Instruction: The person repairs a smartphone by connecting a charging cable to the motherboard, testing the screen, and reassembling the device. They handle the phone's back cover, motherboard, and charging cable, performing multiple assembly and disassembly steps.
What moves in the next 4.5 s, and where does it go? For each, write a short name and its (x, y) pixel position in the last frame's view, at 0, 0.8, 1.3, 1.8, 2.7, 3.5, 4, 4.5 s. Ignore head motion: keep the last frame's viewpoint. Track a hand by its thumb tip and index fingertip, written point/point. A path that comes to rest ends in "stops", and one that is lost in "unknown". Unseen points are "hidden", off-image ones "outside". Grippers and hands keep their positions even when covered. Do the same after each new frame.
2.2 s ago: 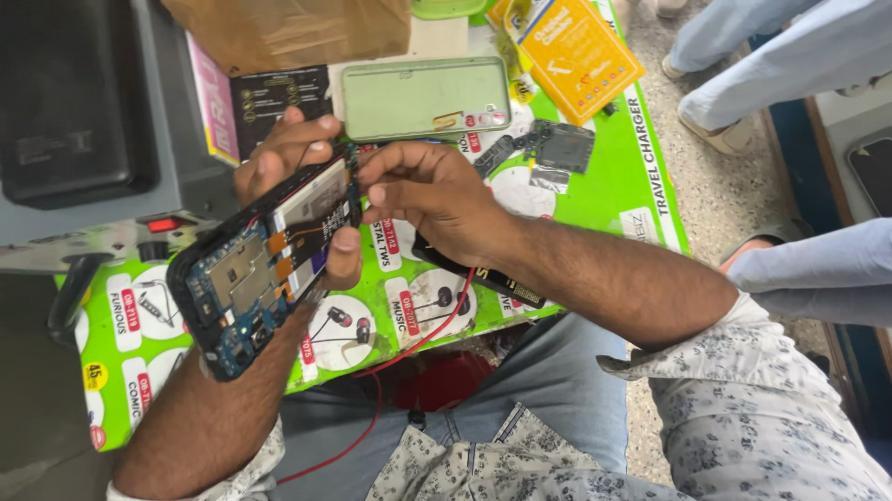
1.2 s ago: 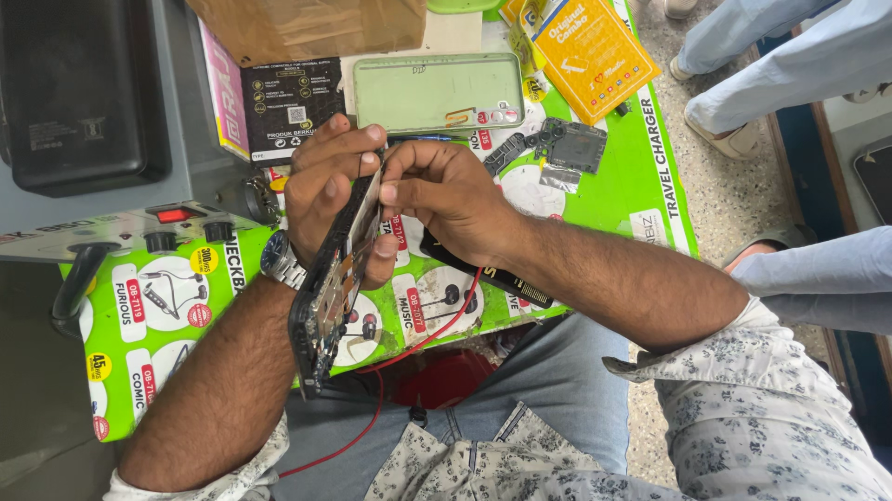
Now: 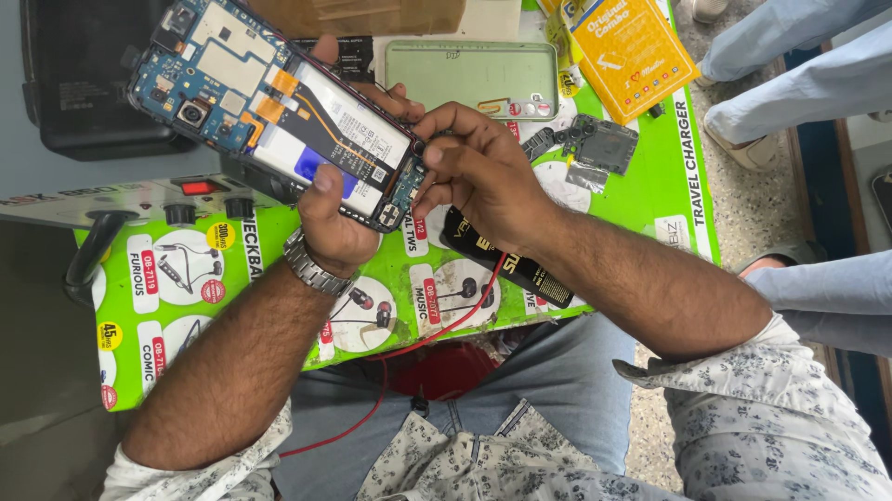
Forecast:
opened smartphone: (279, 118) (289, 117) (295, 122) (294, 127) (309, 200) (307, 198) (324, 221) (345, 253)
left hand: (331, 172)/(330, 52) (343, 173)/(343, 56) (353, 181)/(348, 60) (350, 203)/(345, 62) (350, 303)/(345, 102) (351, 296)/(334, 101) (368, 310)/(349, 125) (423, 210)/(378, 141)
right hand: (434, 149)/(420, 137) (420, 163)/(404, 142) (425, 165)/(409, 143) (423, 168)/(406, 144) (431, 179)/(419, 154) (430, 183)/(423, 158) (437, 188)/(423, 155) (443, 192)/(430, 168)

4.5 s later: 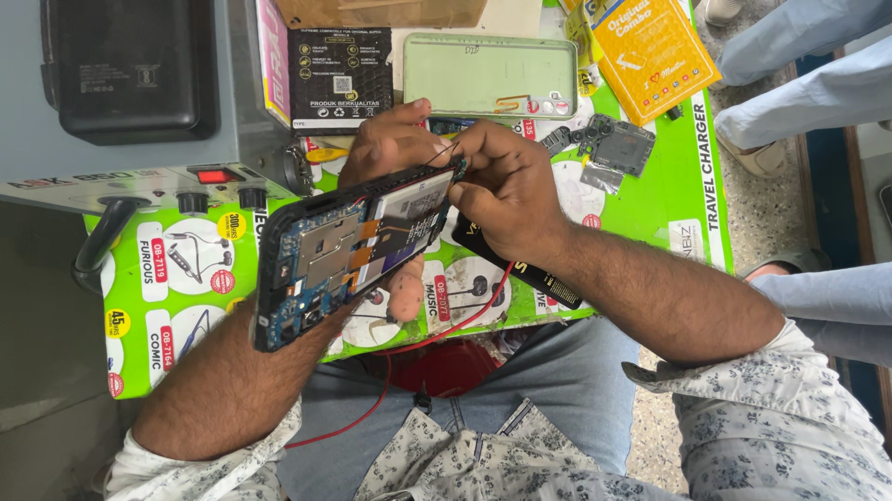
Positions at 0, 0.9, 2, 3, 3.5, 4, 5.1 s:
opened smartphone: (357, 248) (370, 251) (366, 246) (365, 249) (329, 135) (364, 86) (526, 53)
left hand: (438, 206)/(396, 135) (438, 204)/(410, 150) (436, 228)/(399, 140) (435, 250)/(391, 145) (388, 238)/(355, 53) (448, 161)/(382, 69) (526, 287)/(499, 240)
right hand: (457, 188)/(445, 164) (461, 188)/(449, 163) (460, 185)/(445, 162) (455, 188)/(442, 160) (464, 151)/(458, 81) (429, 216)/(412, 113) (613, 39)/(526, 17)

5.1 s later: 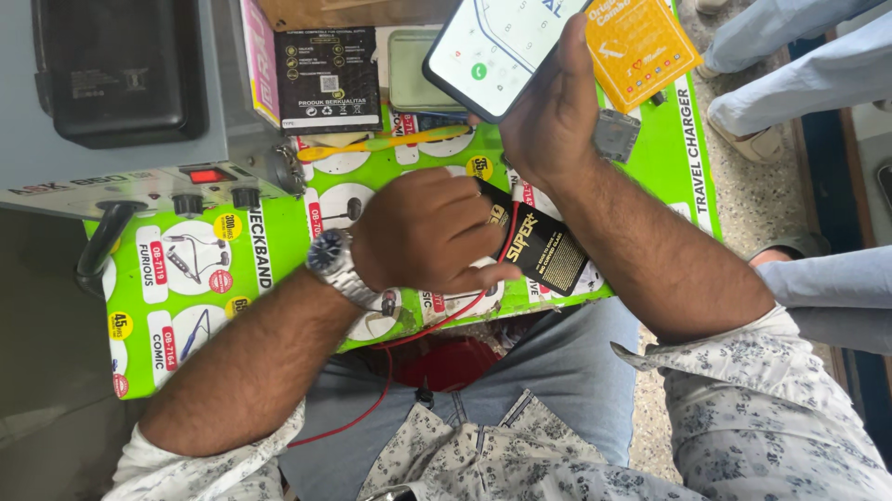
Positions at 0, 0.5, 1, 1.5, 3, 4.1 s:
opened smartphone: (505, 45) (517, 43) (532, 26) (512, 39) (499, 38) (505, 44)
red charging cable: (415, 335) (400, 334) (385, 311) stops
left hand: (516, 276)/(486, 230) (477, 219)/(479, 200) (413, 101)/(431, 104) (443, 124)/(450, 145) (434, 115)/(437, 137) (442, 121)/(442, 142)
right hand: (589, 26)/(504, 9) (578, 27)/(521, 7) (534, 27)/outside (508, 51)/(523, 4) (518, 74)/(515, 4) (581, 18)/(502, 21)

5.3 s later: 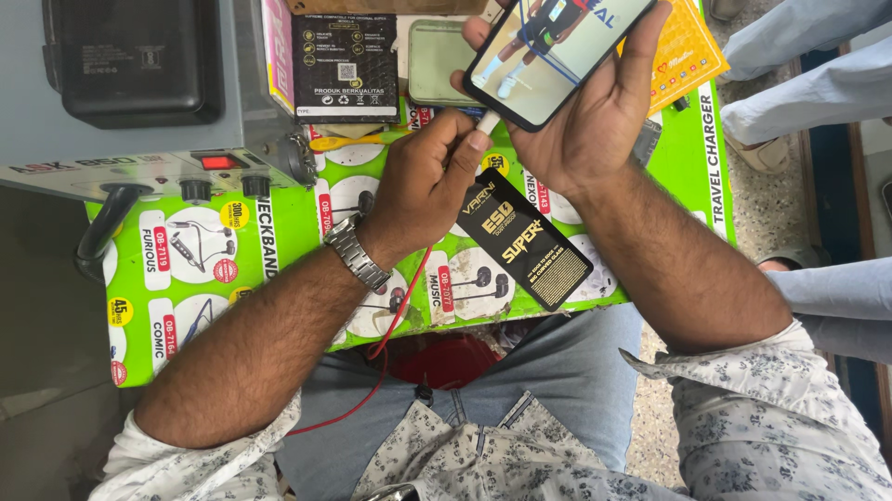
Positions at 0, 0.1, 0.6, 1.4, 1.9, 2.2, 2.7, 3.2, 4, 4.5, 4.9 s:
opened smartphone: (555, 47) (558, 49) (557, 53) (543, 56) (543, 56) (543, 55) (533, 58) (530, 62) (482, 75) (449, 85) (418, 89)
red charging cable: (399, 312) (399, 311) (400, 313) (411, 305) (411, 305) (411, 305) (416, 303) (417, 303) (432, 305) stops
left hand: (483, 138)/(475, 151) (487, 141)/(479, 154) (482, 140)/(477, 161) (484, 159)/(488, 138) (483, 159)/(489, 137) (483, 166)/(485, 140) (486, 163)/(485, 101) (487, 161)/(486, 103) (494, 175)/(460, 68) (498, 187)/(452, 77) (457, 180)/(437, 77)
right hand: (671, 21)/(549, 3) (672, 22)/(542, 15) (669, 35)/(537, 21) (636, 51)/(511, 32) (637, 53)/(506, 33) (637, 53)/(506, 35) (630, 52)/(497, 45) (624, 49)/(482, 55) (571, 49)/(447, 53) (531, 155)/(458, 74) (481, 195)/(451, 76)

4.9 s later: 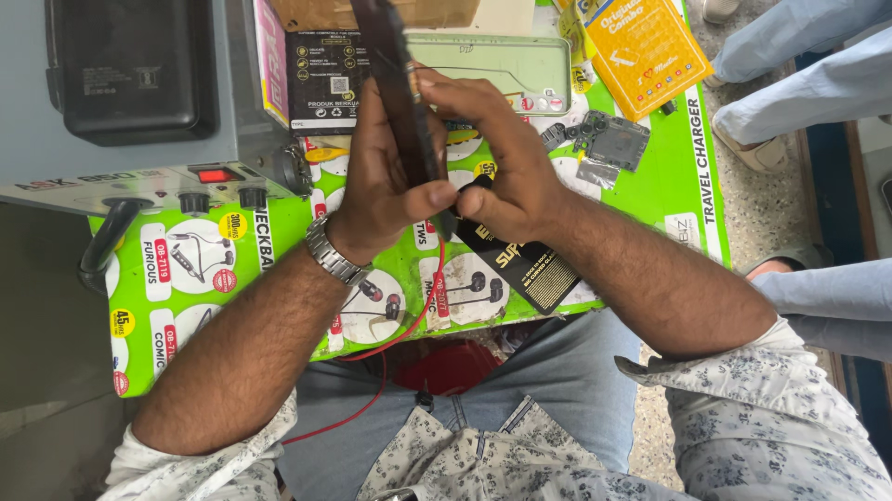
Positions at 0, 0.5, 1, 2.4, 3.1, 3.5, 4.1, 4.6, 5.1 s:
opened smartphone: (401, 100) (334, 115) (360, 123) (420, 101) stops
red charging cable: (422, 315) (409, 315) (409, 316) (384, 331) (390, 326) stops
left hand: (443, 188)/(421, 88) (352, 180)/(393, 70) (400, 194)/(398, 86) (454, 193)/(409, 88) stops
right hand: (466, 202)/(434, 87) (423, 179)/(442, 114) (412, 200)/(429, 105) (420, 175)/(428, 80) (417, 183)/(424, 90) (422, 179)/(423, 96) (418, 177)/(420, 90) (415, 176)/(421, 87) (415, 175)/(422, 97)

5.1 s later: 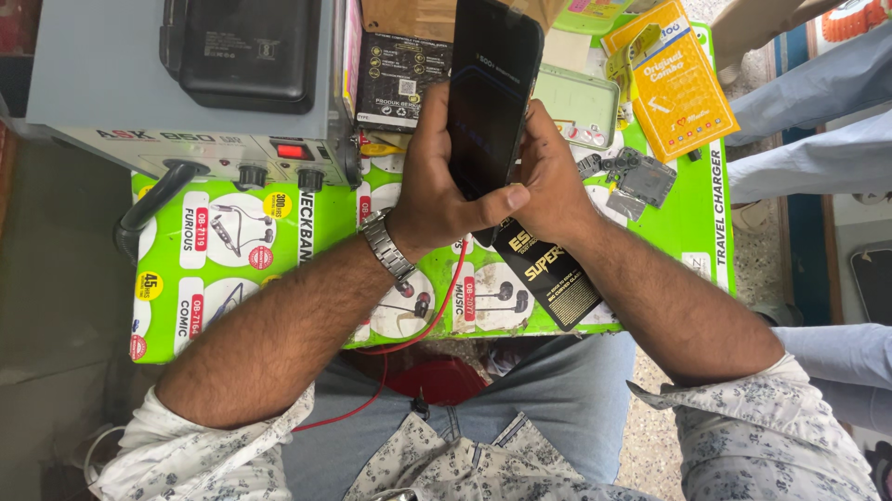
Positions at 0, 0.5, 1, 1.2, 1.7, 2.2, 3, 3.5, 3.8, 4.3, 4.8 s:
opened smartphone: (491, 109) (492, 108) (496, 110) (497, 108) (488, 107) (434, 112) (424, 113) (465, 98) (472, 100) (471, 109) (474, 135)
green phone back cover: (574, 104) (574, 104) (574, 104) (574, 104) (574, 104) (535, 100) (544, 95) (552, 135) (540, 144) (541, 140) (548, 101)
red charging cable: (440, 313) (440, 311) (440, 312) (441, 312) (440, 312) (437, 314) (438, 312) (441, 310) (440, 313) (447, 312) (460, 313)
left hand: (516, 192)/(486, 95) (515, 194)/(490, 96) (520, 198)/(489, 103) (519, 195)/(488, 98) (513, 194)/(488, 97) (463, 169)/(455, 92) (444, 173)/(461, 96) (501, 175)/(465, 89) (517, 163)/(465, 97) (515, 175)/(474, 98) (498, 193)/(486, 126)
right hand: (475, 176)/(487, 108) (476, 183)/(487, 110) (479, 173)/(490, 97) (481, 176)/(488, 94) (473, 187)/(488, 113) (563, 174)/(569, 96) (579, 98)/(622, 58) (584, 84)/(588, 79) (549, 136)/(550, 96) (550, 128)/(545, 110) (546, 134)/(554, 136)

